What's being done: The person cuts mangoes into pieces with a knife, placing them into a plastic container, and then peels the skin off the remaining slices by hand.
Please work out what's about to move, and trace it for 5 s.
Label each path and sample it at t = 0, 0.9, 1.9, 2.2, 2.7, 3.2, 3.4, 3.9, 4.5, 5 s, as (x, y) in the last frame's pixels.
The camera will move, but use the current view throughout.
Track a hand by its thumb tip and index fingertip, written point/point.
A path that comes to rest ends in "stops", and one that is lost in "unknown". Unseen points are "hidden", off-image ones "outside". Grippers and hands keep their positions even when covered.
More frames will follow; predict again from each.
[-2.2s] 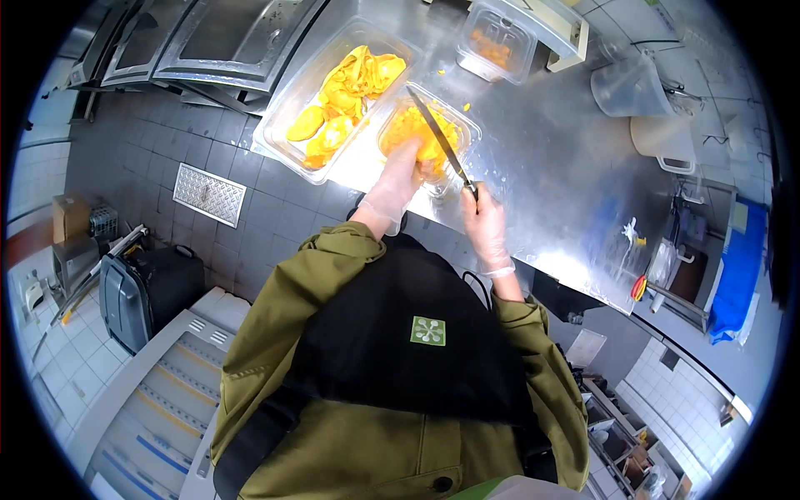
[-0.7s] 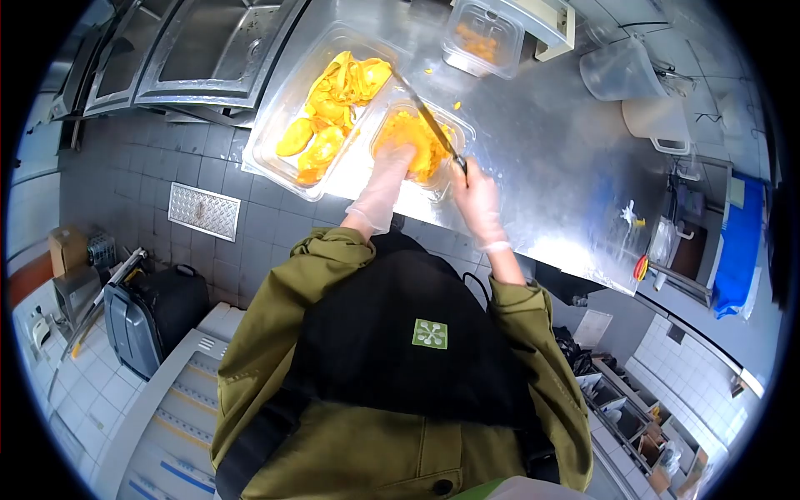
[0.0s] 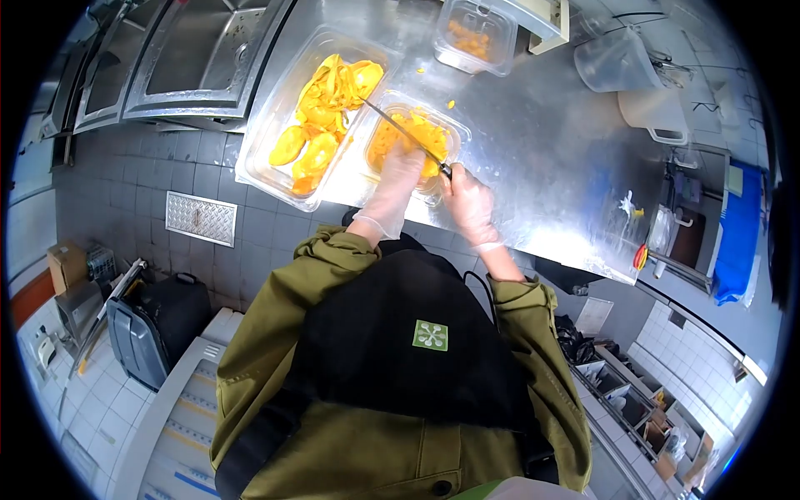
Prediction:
kitchen knife: (414, 140) (403, 137) (448, 149) (446, 156) (424, 148) (410, 146) (409, 144) (460, 127) (448, 141) (456, 143)
peeled mango piece: (408, 146) (396, 149) (422, 129) (429, 127) (418, 140) (404, 155) (402, 156) (404, 153) (432, 155) (430, 144)
left hand: (421, 150)/(421, 137) (406, 156)/(398, 149) (430, 145)/(429, 131) (432, 144)/(431, 133) (427, 147)/(427, 136) (419, 144)/(424, 140) (419, 156)/(418, 154) (413, 160)/(414, 142) (418, 129)/(448, 129) (427, 139)/(432, 124)
right hand: (442, 177)/(453, 174) (422, 164)/(434, 161) (465, 182)/(472, 182) (457, 182)/(471, 186) (449, 183)/(466, 186) (435, 177)/(449, 177) (432, 171)/(446, 172) (467, 165)/(465, 174) (459, 184)/(458, 190) (466, 184)/(464, 193)

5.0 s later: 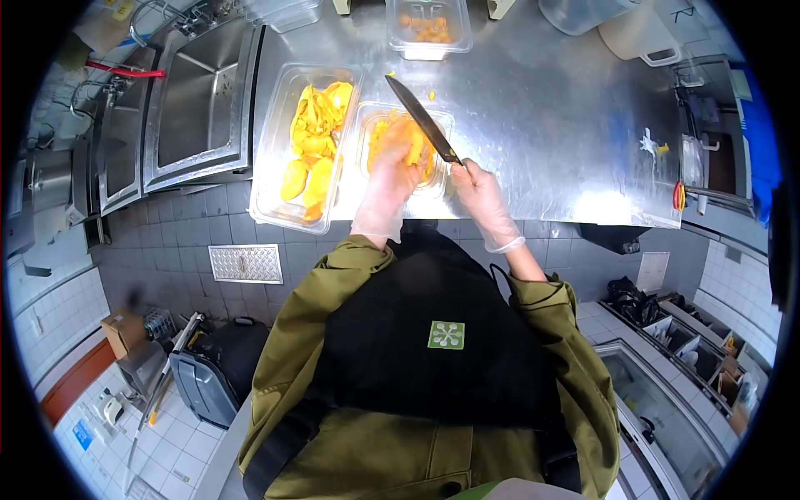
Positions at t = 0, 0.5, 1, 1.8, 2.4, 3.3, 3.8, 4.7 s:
kitchen knife: (432, 131) (440, 114) (414, 128) (425, 125) (425, 132) (422, 134) (403, 140) (413, 147)
peeled mango piece: (409, 141) (411, 146) (406, 148) (409, 143) (409, 146) (410, 153) (398, 160) (393, 139)
left hand: (402, 138)/(406, 122) (403, 136)/(413, 135) (399, 130)/(409, 128) (406, 137)/(414, 137) (407, 138)/(411, 136) (413, 156)/(414, 152) (389, 148)/(397, 161) (405, 151)/(405, 148)
right hand: (453, 168)/(458, 178) (462, 153)/(461, 165) (445, 158)/(446, 171) (448, 158)/(448, 172) (453, 164)/(459, 176) (444, 158)/(456, 163) (432, 169)/(443, 170) (440, 169)/(451, 171)

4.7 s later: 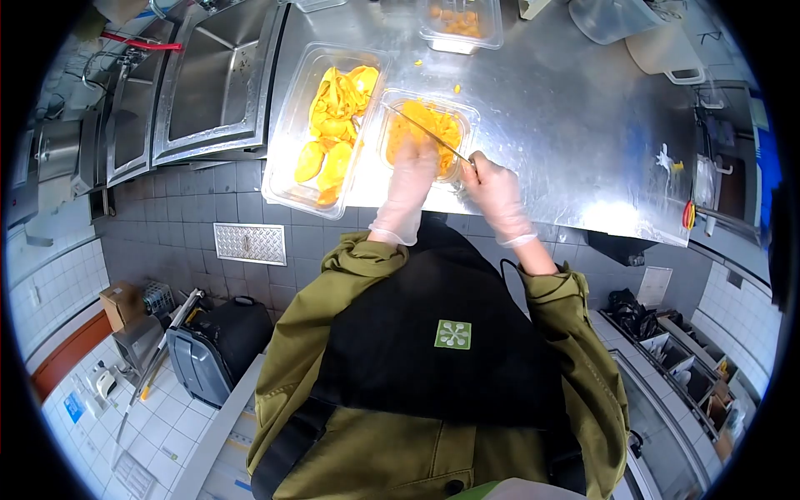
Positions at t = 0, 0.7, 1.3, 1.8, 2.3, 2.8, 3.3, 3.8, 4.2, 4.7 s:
kitchen knife: (438, 139) (433, 131) (441, 140) (437, 135) (459, 120) (454, 129) (452, 118) (435, 124) (445, 124) (446, 124)
peeled mango piece: (415, 129) (429, 135) (331, 76) stops
peeled mango piece: (336, 162) (336, 162) (336, 162) (332, 158) (398, 126) (423, 135) (409, 144) (417, 146) (418, 140) (423, 135)
left hand: (429, 143)/(428, 139) (425, 152)/(421, 147) (339, 152)/(328, 140) (342, 161)/(337, 156) (407, 138)/(406, 119) (419, 133)/(418, 120) (404, 125)/(414, 125) (411, 126)/(420, 125) (412, 125)/(423, 124) (417, 119)/(431, 119)

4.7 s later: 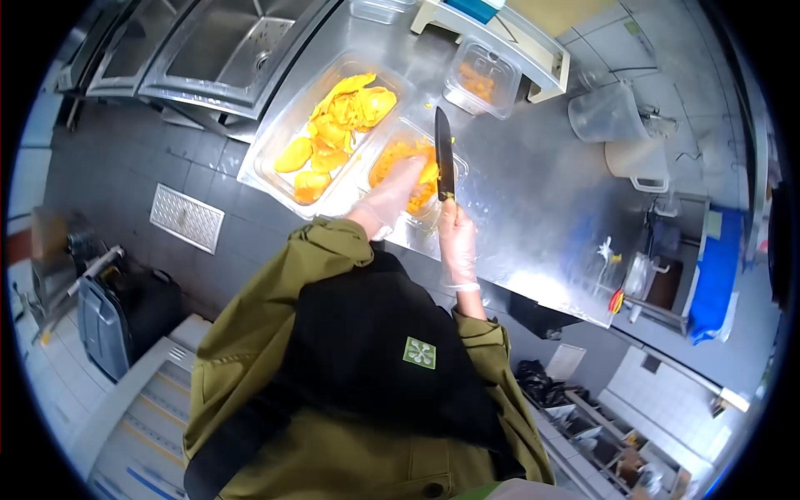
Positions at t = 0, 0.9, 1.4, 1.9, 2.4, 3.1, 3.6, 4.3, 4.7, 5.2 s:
kitchen knife: (446, 167) (443, 163) (454, 156) (435, 177) (431, 177) (430, 178) (412, 166) (408, 164) (432, 161) (428, 170)
peeled mango piece: (422, 170) (417, 158) (424, 162) (408, 165) (399, 155) (402, 156) (405, 160) (400, 167) (420, 184) (413, 175)
left hand: (422, 155)/(430, 159) (420, 155)/(423, 150) (427, 165)/(431, 154) (418, 160)/(425, 158) (412, 155)/(412, 146) (414, 164)/(413, 153) (415, 174)/(417, 168) (405, 179)/(402, 173) (417, 187)/(416, 184) (404, 158)/(412, 169)
right hand: (448, 202)/(443, 213) (453, 199)/(455, 209) (459, 193)/(461, 205) (447, 210)/(455, 214) (443, 206)/(451, 213) (441, 205)/(449, 211) (429, 198)/(441, 200) (418, 182)/(430, 189) (434, 172)/(444, 180) (438, 203)/(446, 210)

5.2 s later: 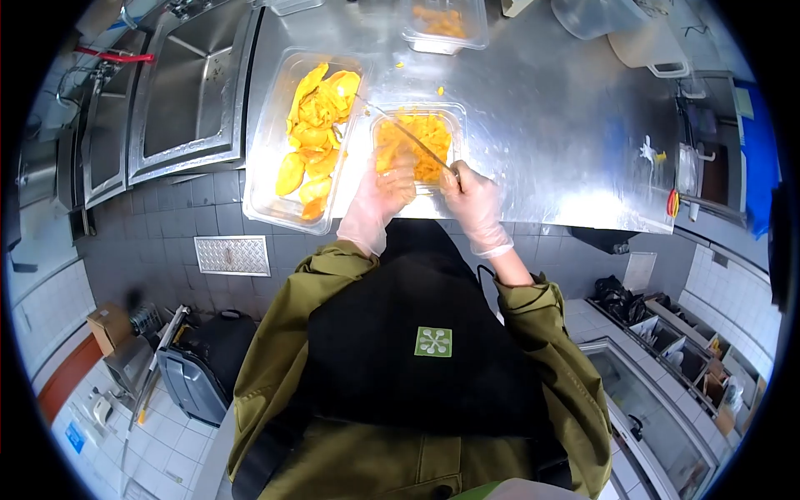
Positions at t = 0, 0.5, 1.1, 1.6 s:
peeled mango piece: (395, 160) (400, 156) (399, 150) (425, 172)
left hand: (384, 140)/(397, 148) (392, 143)/(408, 150) (411, 153)/(415, 147) (424, 174)/(427, 168)
right hand: (440, 173)/(452, 176) (442, 168)/(454, 171) (450, 173)/(460, 177) (441, 151)/(454, 158)

